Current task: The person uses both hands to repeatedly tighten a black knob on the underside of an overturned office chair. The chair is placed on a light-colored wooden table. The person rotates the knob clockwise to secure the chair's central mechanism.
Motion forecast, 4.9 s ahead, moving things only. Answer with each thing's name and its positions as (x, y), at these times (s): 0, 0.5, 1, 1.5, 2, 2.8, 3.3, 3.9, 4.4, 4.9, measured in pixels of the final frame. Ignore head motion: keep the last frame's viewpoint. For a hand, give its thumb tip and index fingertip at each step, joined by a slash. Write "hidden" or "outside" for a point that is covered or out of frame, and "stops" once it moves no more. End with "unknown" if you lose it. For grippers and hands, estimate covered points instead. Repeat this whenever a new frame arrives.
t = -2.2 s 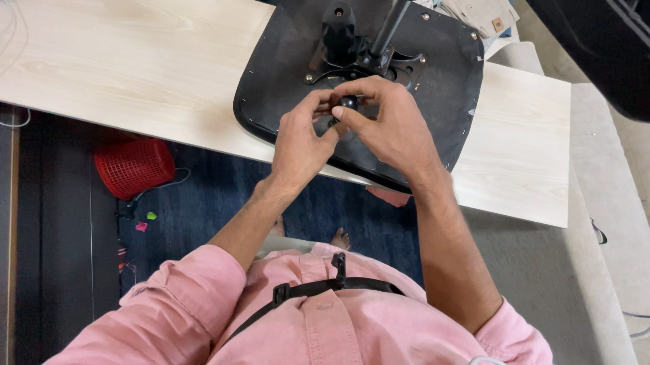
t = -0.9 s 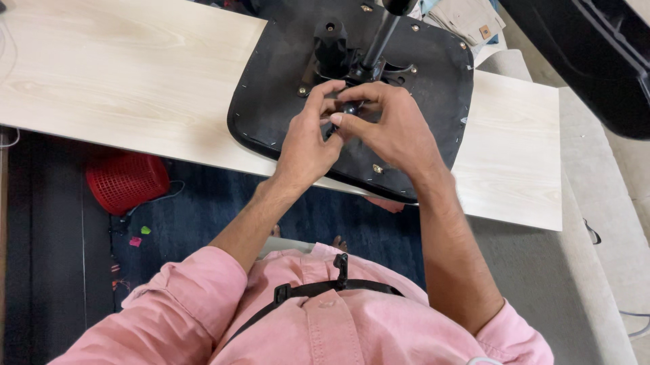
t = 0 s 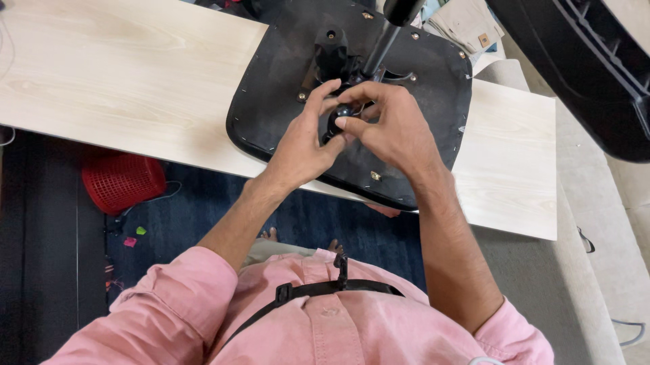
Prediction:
left hand: (349, 137)/(338, 82) (356, 139)/(341, 104) (346, 128)/(340, 108) (350, 133)/(342, 110) (349, 138)/(333, 89) (342, 132)/(342, 86) (346, 128)/(330, 74) (353, 130)/(339, 75) (349, 126)/(330, 81) (362, 135)/(338, 76)
right hand: (338, 123)/(342, 102) (341, 118)/(354, 114) (335, 122)/(330, 102) (332, 117)/(324, 101) (339, 122)/(346, 107) (333, 122)/(327, 102) (335, 120)/(329, 103) (333, 116)/(334, 97) (334, 111)/(325, 98) (336, 117)/(336, 98)

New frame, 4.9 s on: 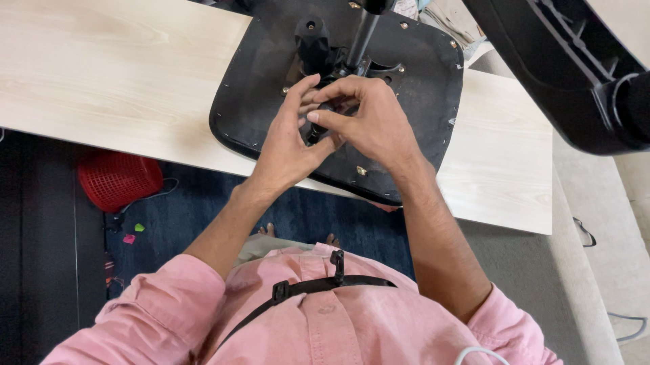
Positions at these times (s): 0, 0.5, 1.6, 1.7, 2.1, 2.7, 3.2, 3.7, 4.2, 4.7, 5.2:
black-handled screwdriver: (318, 128) (324, 123) (319, 125) (320, 124) (319, 124) (319, 123) (323, 119) stops
left hand: (342, 135)/(316, 75) (321, 202)/(320, 197) (291, 265)/(290, 269) (289, 261)/(291, 264) (301, 253)/(302, 249) (311, 260)/(303, 249) (330, 122)/(296, 83) (343, 128)/(325, 85) (344, 125)/(323, 96) (345, 133)/(326, 113) (339, 129)/(328, 106)
right hand: (314, 117)/(316, 97) (326, 117)/(325, 96) (314, 125)/(312, 103) (316, 125)/(314, 105) (316, 126)/(314, 104) (317, 125)/(315, 103) (314, 108)/(328, 95) (317, 112)/(318, 92) (315, 107)/(325, 97) (326, 108)/(335, 100) (317, 119)/(322, 95)

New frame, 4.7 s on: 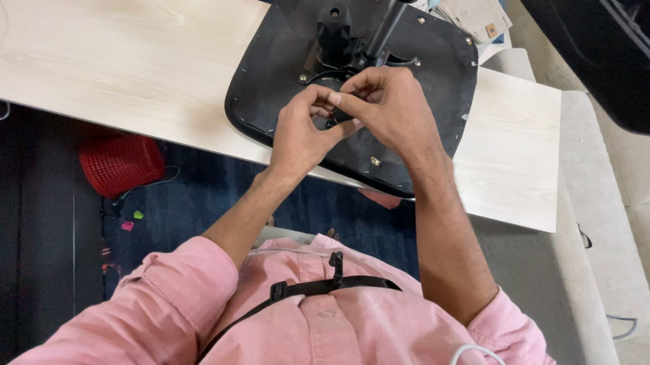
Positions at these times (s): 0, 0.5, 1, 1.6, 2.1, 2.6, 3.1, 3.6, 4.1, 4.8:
left hand: (358, 127)/(339, 106) (353, 123)/(342, 99) (358, 131)/(348, 100) (364, 132)/(348, 107) (362, 131)/(345, 106) (352, 124)/(342, 89) (350, 116)/(340, 74) (352, 125)/(336, 83) (362, 123)/(335, 67) (351, 114)/(331, 60)
right hand: (342, 100)/(351, 93) (334, 111)/(339, 87) (340, 115)/(329, 94) (346, 106)/(357, 102) (344, 108)/(354, 101) (335, 107)/(342, 85) (340, 108)/(336, 79) (348, 104)/(354, 83) (342, 97)/(350, 87) (338, 103)/(330, 84)

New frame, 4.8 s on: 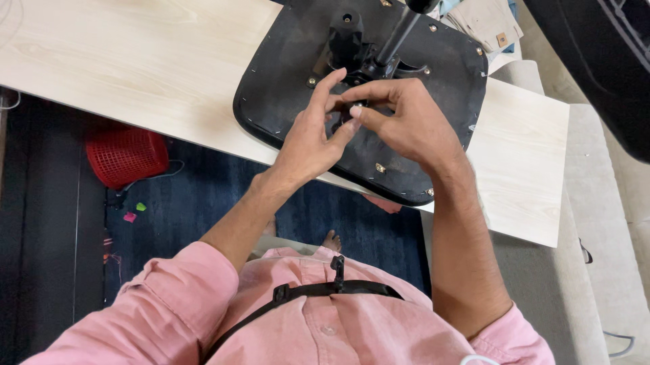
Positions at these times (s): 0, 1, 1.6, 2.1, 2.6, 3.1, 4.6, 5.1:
black-handled screwdriver: (346, 115) (346, 122) (348, 115) (348, 118) (346, 120) (346, 119) (340, 124) (340, 126)
left hand: (360, 123)/(342, 69) (368, 134)/(351, 80) (363, 128)/(353, 76) (367, 130)/(351, 81) (374, 130)/(353, 78) (366, 128)/(347, 83) (358, 133)/(347, 73) (365, 139)/(348, 76)
right hand: (349, 113)/(341, 93) (356, 115)/(367, 109) (351, 113)/(348, 91) (354, 113)/(348, 95) (349, 111)/(362, 105) (353, 101)/(359, 99) (342, 113)/(338, 98) (342, 120)/(345, 107)

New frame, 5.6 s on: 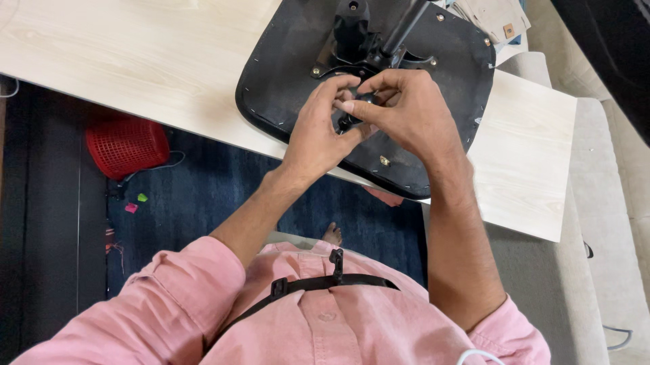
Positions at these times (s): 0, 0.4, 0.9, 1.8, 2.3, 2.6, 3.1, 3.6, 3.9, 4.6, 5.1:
black-handled screwdriver: (350, 118) (348, 114) (349, 114) (349, 102) (346, 114) (348, 107) (353, 108) (349, 121) (351, 121) (354, 111) (353, 119)
left hand: (373, 125)/(356, 78) (375, 124)/(355, 70) (374, 125)/(351, 77) (359, 114)/(353, 66) (368, 130)/(351, 67) (361, 118)/(349, 62) (368, 127)/(350, 60) (374, 132)/(355, 70) (369, 134)/(359, 71) (360, 129)/(355, 76) (365, 133)/(357, 76)
right hand: (357, 110)/(368, 99) (354, 102)/(360, 92) (355, 103)/(364, 94) (343, 104)/(342, 78) (344, 108)/(343, 86) (341, 102)/(340, 80) (355, 110)/(352, 83) (357, 115)/(363, 104) (350, 115)/(344, 94) stops

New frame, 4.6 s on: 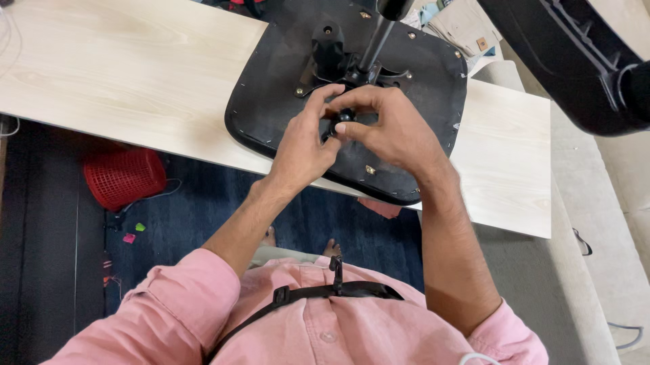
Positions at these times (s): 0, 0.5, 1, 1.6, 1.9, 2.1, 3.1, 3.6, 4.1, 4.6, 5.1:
black-handled screwdriver: (339, 122) (339, 129) (334, 136) (339, 123) (331, 126) (332, 126) (330, 127) (332, 127) (331, 131) (334, 119) (333, 119)
right hand: (338, 131)/(330, 106) (334, 128)/(328, 107) (337, 133)/(342, 119) (335, 132)/(330, 101) (333, 124)/(345, 107) (329, 120)/(320, 105) (330, 120)/(329, 102) (335, 118)/(335, 106) (336, 123)/(344, 112) (330, 124)/(336, 95) (336, 122)/(331, 101)

